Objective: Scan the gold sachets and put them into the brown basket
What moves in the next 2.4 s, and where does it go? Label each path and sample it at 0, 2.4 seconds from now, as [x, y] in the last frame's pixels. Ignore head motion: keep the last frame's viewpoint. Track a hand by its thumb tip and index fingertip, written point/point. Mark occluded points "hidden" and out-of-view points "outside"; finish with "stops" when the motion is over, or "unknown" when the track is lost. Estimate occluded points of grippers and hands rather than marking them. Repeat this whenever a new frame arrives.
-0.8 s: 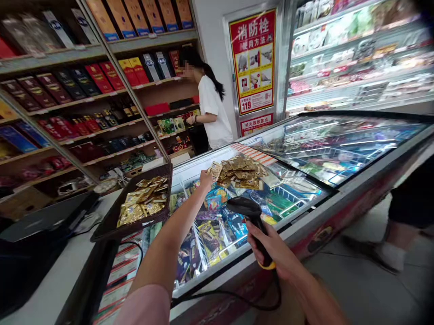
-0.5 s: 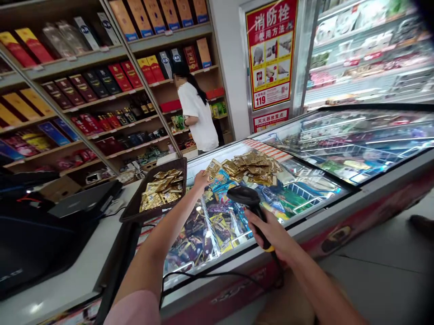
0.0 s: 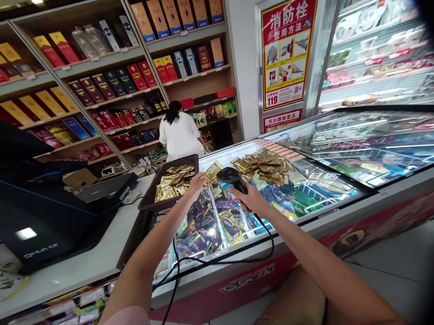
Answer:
black barcode scanner: [235, 181] [266, 181]
left hand: [209, 176]/[207, 175] [237, 163]/[235, 163]
right hand: [229, 189]/[236, 191] [261, 183]/[264, 190]

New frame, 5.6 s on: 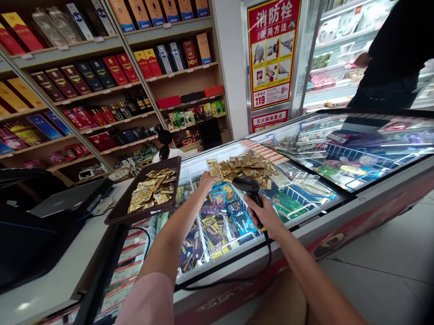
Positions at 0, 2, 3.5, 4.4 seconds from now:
black barcode scanner: [251, 192] [218, 227] [238, 243] [253, 239]
right hand: [245, 198]/[249, 202] [210, 230]/[217, 238] [231, 250]/[235, 255] [246, 248]/[250, 251]

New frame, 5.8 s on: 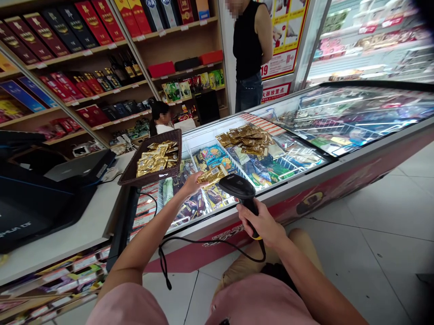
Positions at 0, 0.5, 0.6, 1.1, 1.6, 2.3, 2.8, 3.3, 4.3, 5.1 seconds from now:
black barcode scanner: [243, 196] [242, 194] [241, 195] [256, 188] [254, 188] [244, 197] [240, 200] [239, 199] [228, 189] [233, 149]
gold sachet: [212, 176] [151, 159] [153, 156] hidden hidden hidden hidden hidden hidden hidden
gold sachet: hidden hidden hidden [224, 137] [218, 153] [210, 182] [208, 185] [208, 185] [150, 156] hidden
left hand: [210, 183]/[206, 178] [164, 162]/[158, 162] [166, 159]/[160, 158] [231, 147]/[228, 143] [220, 159]/[213, 157] [208, 191]/[206, 182] [206, 196]/[205, 187] [206, 196]/[206, 186] [161, 154]/[146, 149] [227, 130]/[224, 129]
right hand: [236, 205]/[238, 206] [235, 204]/[235, 203] [234, 204]/[236, 204] [250, 196]/[249, 196] [248, 195]/[249, 199] [237, 206]/[238, 209] [233, 209]/[235, 211] [232, 210]/[235, 212] [223, 198]/[225, 200] [228, 150]/[230, 158]

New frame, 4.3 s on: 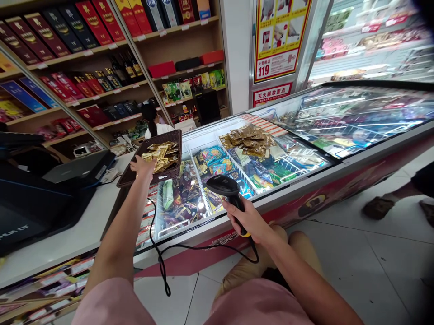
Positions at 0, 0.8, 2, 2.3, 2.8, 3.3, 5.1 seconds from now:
black barcode scanner: [229, 193] [234, 152] [236, 155] [235, 155] [235, 155] [235, 156] [247, 137]
gold sachet: hidden hidden [210, 145] [210, 148] [210, 148] [205, 137] hidden
left hand: [161, 155]/[146, 150] [227, 131]/[225, 131] [207, 146]/[204, 144] [208, 147]/[204, 147] [209, 148]/[205, 147] [202, 140]/[199, 140] unknown
right hand: [223, 203]/[226, 205] [229, 153]/[231, 160] [229, 158]/[233, 162] [229, 161]/[232, 163] [230, 160]/[232, 164] [231, 161]/[233, 164] [240, 139]/[241, 146]

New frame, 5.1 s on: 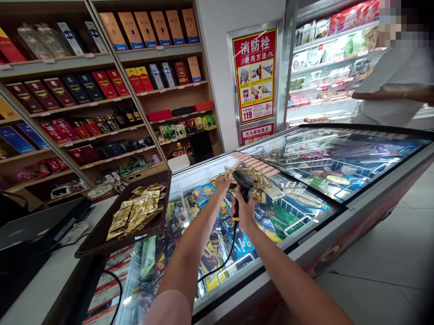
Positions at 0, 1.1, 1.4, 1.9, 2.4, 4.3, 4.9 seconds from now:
black barcode scanner: [243, 185] [224, 200] [222, 201] [222, 201] [223, 200] [248, 194] [218, 195]
gold sachet: hidden hidden hidden hidden hidden [221, 181] [199, 194]
right hand: [236, 189]/[238, 194] [218, 205]/[224, 209] [218, 207]/[223, 210] [218, 208]/[223, 211] [218, 207]/[224, 210] [240, 201]/[243, 199] [212, 205]/[219, 207]

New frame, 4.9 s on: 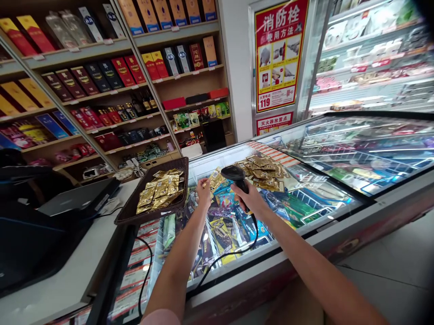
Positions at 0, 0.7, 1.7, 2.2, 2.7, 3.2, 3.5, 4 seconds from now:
black barcode scanner: [238, 179] [236, 187] [238, 188] [234, 183] [235, 185] [257, 177] [253, 176] [241, 182]
gold sachet: [215, 180] [216, 179] [214, 181] [189, 170] [163, 182] hidden hidden hidden
gold sachet: hidden hidden hidden hidden hidden [232, 171] [229, 171] [215, 178]
left hand: [210, 179]/[208, 181] [209, 180]/[208, 181] [210, 180]/[209, 182] [185, 174]/[186, 172] [164, 178]/[162, 173] [234, 174]/[229, 174] [231, 179]/[224, 176] [211, 181]/[208, 182]
right hand: [232, 188]/[238, 190] [233, 195]/[236, 198] [233, 195]/[237, 198] [230, 189]/[234, 192] [230, 190]/[236, 195] [249, 175]/[253, 182] [245, 177]/[250, 184] [236, 187]/[240, 190]

